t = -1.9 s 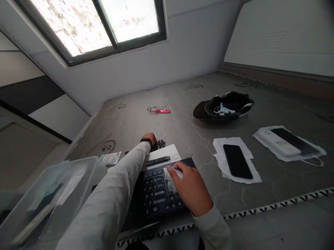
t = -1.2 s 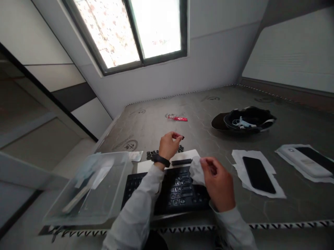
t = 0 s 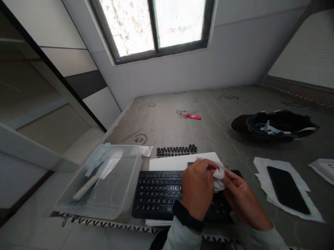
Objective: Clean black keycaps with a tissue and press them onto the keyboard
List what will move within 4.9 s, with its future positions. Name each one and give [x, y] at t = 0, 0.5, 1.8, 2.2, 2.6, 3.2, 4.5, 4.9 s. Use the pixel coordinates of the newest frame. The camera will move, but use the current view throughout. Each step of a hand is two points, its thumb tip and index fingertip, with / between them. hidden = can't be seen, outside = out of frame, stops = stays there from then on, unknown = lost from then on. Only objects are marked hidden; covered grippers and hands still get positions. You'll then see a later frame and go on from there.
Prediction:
left hand: [212, 171]/[219, 170] [216, 172]/[218, 172] [218, 175]/[223, 171] [218, 174]/[222, 172] [218, 174]/[222, 170] [219, 174]/[220, 172] [212, 172]/[212, 171] [213, 172]/[214, 171]
right hand: [220, 174]/[213, 164] [220, 174]/[214, 167] [225, 174]/[226, 171] [222, 173]/[221, 170] [224, 173]/[219, 168] [226, 173]/[224, 174] [217, 171]/[218, 173] [218, 171]/[220, 172]

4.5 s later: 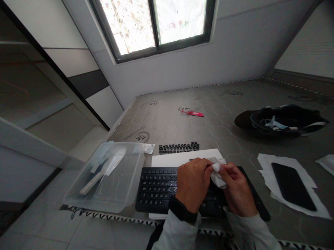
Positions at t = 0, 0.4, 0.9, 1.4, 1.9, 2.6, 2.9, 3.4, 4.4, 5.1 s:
left hand: [213, 168]/[213, 167] [214, 168]/[216, 167] [214, 168]/[215, 167] [213, 168]/[214, 168] [213, 168]/[214, 167] [213, 168]/[213, 167] [213, 167]/[214, 167] [208, 166]/[211, 163] [217, 170]/[216, 166] [216, 172]/[220, 164]
right hand: [219, 166]/[220, 169] [220, 167]/[221, 168] [220, 166]/[220, 168] [219, 167]/[220, 168] [219, 166]/[220, 168] [219, 166]/[218, 166] [220, 165]/[216, 162] [214, 167]/[210, 160] [217, 168]/[221, 163] [220, 168]/[215, 164]

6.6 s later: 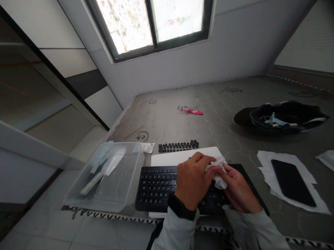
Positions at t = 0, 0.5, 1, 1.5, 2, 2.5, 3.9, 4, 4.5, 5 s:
black keycap: hidden hidden [214, 166] [212, 166] [213, 165] [212, 164] [213, 164] [213, 164] [215, 164] [203, 156]
left hand: [220, 168]/[216, 161] [214, 165]/[213, 164] [215, 169]/[214, 165] [218, 172]/[216, 166] [214, 169]/[215, 163] [211, 168]/[213, 163] [212, 167]/[214, 165] [210, 166]/[212, 165] [212, 167]/[213, 164] [204, 160]/[202, 157]

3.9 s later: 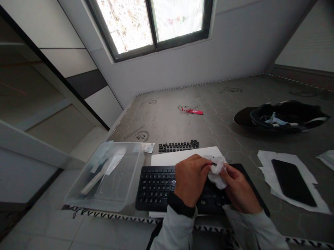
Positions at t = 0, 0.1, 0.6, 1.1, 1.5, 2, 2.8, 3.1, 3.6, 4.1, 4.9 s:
white tissue: [217, 172] [217, 172] [219, 171] [215, 171] [212, 177] [212, 178] [210, 180] stops
black keycap: [213, 164] [213, 164] [215, 164] [203, 156] [203, 159] [204, 162] [189, 169] [188, 171] hidden hidden hidden
left hand: [212, 166]/[214, 165] [210, 166]/[212, 165] [212, 166]/[213, 164] [204, 159]/[202, 157] [197, 158]/[202, 155] [200, 161]/[205, 161] [188, 168]/[187, 168] [188, 173]/[186, 172] [186, 172]/[184, 173] [188, 174]/[188, 173] [187, 174]/[188, 174]
right hand: [217, 167]/[211, 160] [216, 167]/[211, 160] [219, 164]/[215, 159] [215, 164]/[214, 161] [208, 168]/[207, 159] [208, 168]/[206, 162] [206, 169]/[203, 166] stops

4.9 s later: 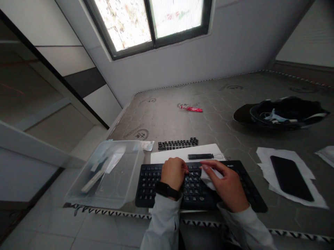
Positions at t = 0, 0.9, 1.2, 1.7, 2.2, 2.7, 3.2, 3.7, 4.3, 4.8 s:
white tissue: [209, 178] [208, 178] [206, 181] [198, 180] [198, 179] [201, 177] [204, 175] [224, 170] [228, 170] [226, 168]
left hand: [186, 171]/[187, 171] [186, 173]/[184, 168] [186, 173]/[185, 170] [186, 171]/[186, 168] [186, 172]/[185, 167] [180, 158]/[177, 155] [175, 157]/[178, 148] [184, 147]/[185, 147] [191, 135]/[189, 135] [193, 134]/[190, 134]
right hand: [205, 166]/[201, 164] [204, 167]/[201, 165] [199, 170]/[196, 171] [191, 176]/[191, 175] [191, 174]/[190, 174] [193, 171]/[191, 170] [197, 169]/[194, 169] [217, 162]/[212, 162] [227, 163]/[221, 158] [226, 161]/[221, 159]

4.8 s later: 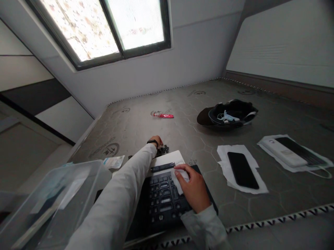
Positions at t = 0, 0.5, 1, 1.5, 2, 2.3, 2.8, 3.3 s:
white tissue: [179, 179] [174, 181] [174, 178] [175, 172] [172, 182] [178, 184] [175, 183] [174, 184]
black keycap: hidden [167, 137] [170, 170] [169, 171] [167, 172] [169, 172] [170, 171] hidden
left hand: [163, 143]/[161, 143] [167, 136]/[166, 135] [169, 171]/[170, 168] [167, 171]/[170, 169] [167, 176]/[165, 170] [171, 177]/[168, 172] [168, 171]/[167, 169] [167, 171]/[169, 170]
right hand: [179, 172]/[175, 170] [177, 170]/[180, 170] [180, 169]/[178, 166] [174, 168]/[174, 158] [166, 177]/[168, 163] [174, 175]/[179, 167] [172, 173]/[176, 161] [167, 174]/[170, 162]

